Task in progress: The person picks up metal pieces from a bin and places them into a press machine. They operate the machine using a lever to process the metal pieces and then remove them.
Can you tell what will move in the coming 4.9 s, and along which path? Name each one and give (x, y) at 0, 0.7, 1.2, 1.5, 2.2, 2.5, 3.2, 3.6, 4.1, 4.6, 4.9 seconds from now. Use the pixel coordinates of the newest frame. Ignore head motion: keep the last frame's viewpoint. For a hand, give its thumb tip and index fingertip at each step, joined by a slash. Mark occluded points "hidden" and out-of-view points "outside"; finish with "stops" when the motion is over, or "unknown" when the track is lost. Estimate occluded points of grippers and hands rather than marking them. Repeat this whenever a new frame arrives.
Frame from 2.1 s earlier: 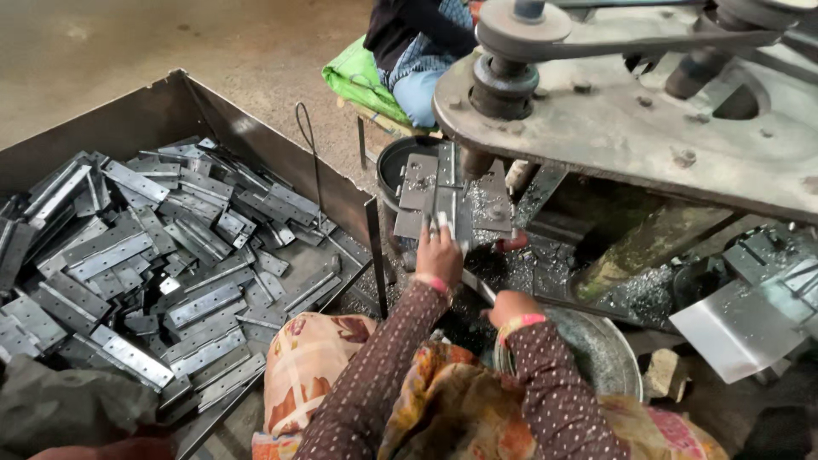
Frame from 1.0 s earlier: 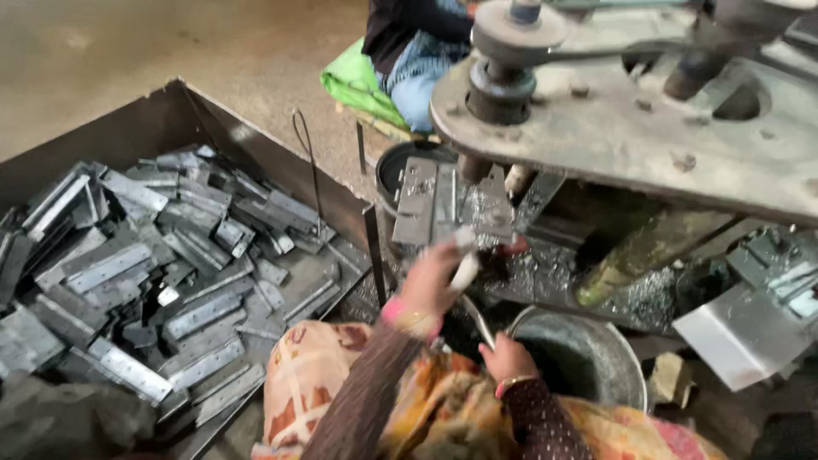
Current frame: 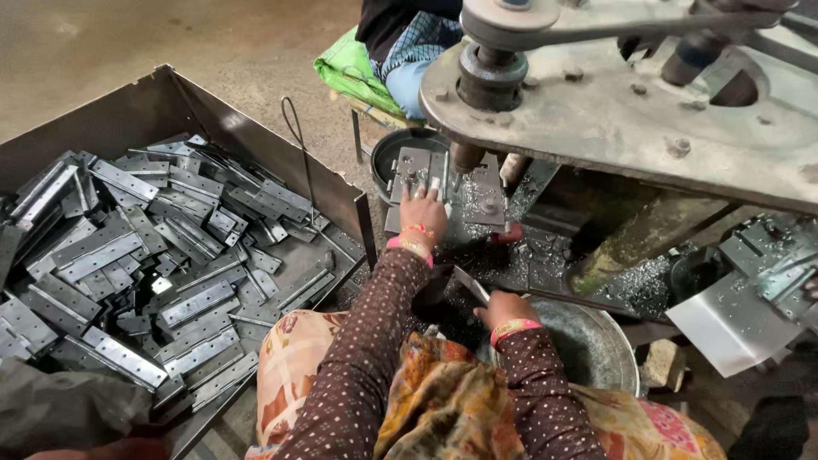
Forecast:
metal press lever: (473, 286) (472, 300) (476, 285) (486, 288) (481, 288) (468, 289) (472, 298) (473, 286) (472, 296) (468, 321) (468, 304)
steel hinge: (432, 185) (438, 181) (442, 194) (447, 217) (438, 213) (439, 195) (438, 183) (441, 187) (438, 187) (427, 199) hidden
left hand: (442, 210)/(437, 213) (438, 205)/(437, 206) (448, 220)/(440, 222) (447, 255)/(447, 239) (441, 240)/(418, 224) (447, 223)/(438, 217) (446, 213)/(439, 211) (445, 217)/(443, 214) (447, 220)/(444, 216) (430, 226)/(424, 215) (288, 265)/(286, 264)
right hand: (477, 314)/(494, 310) (476, 325)/(493, 331) (487, 273)/(504, 277) (500, 264)/(522, 263) (496, 268)/(516, 268) (472, 304)/(500, 295) (474, 323)/(490, 315) (478, 314)/(495, 307) (476, 324)/(493, 319) (466, 342)/(481, 344) (475, 333)/(493, 329)

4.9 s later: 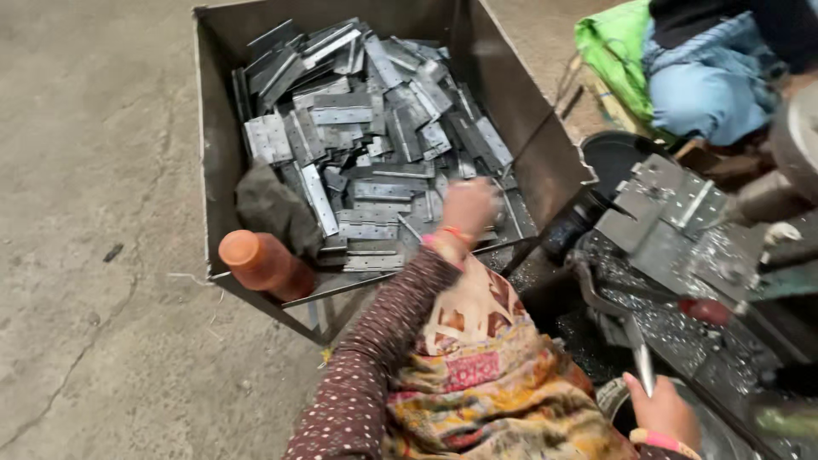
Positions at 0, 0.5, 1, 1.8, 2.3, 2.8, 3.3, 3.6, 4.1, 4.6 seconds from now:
metal press lever: (638, 348) (656, 355) (645, 352) (668, 342) (652, 346) (645, 355) (641, 354) (658, 333) (649, 353) (642, 351)
steel hinge: (382, 190) (394, 199) (445, 186) (684, 240) (679, 237) (682, 229) (681, 224) (685, 218) (694, 212) (694, 197)
left hand: (489, 206)/(487, 204) (380, 200)/(383, 173) (448, 188)/(454, 182) (674, 291)/(658, 284) (675, 266)/(669, 263) (678, 260)/(669, 255) (675, 262)/(667, 262) (680, 260)/(670, 261) (686, 255)/(678, 256) (686, 237)/(678, 239)
right hand: (627, 378)/(647, 388) (645, 382)/(669, 399) (636, 378)/(658, 393) (651, 369)/(675, 385) (638, 373)/(658, 386) (638, 372)/(646, 384) (630, 380)/(647, 394) (645, 362)/(668, 374) (635, 373)/(657, 387) (629, 376)/(644, 392)

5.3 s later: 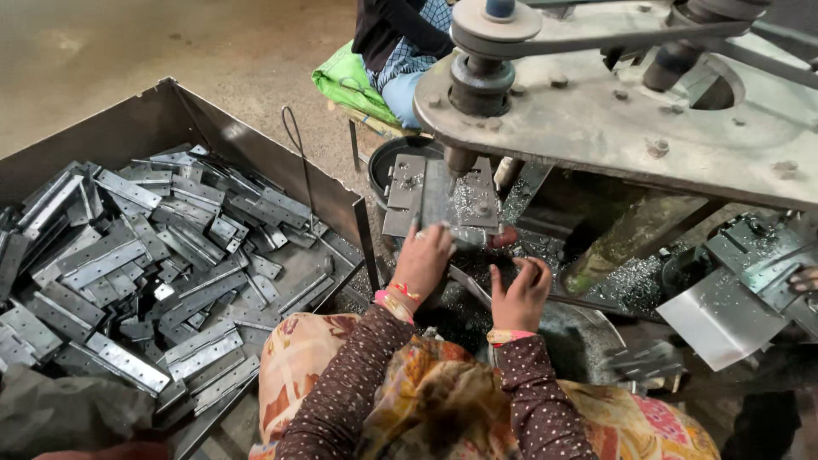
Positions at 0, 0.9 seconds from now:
left hand: (448, 245)/(449, 233) (428, 229)/(417, 214)

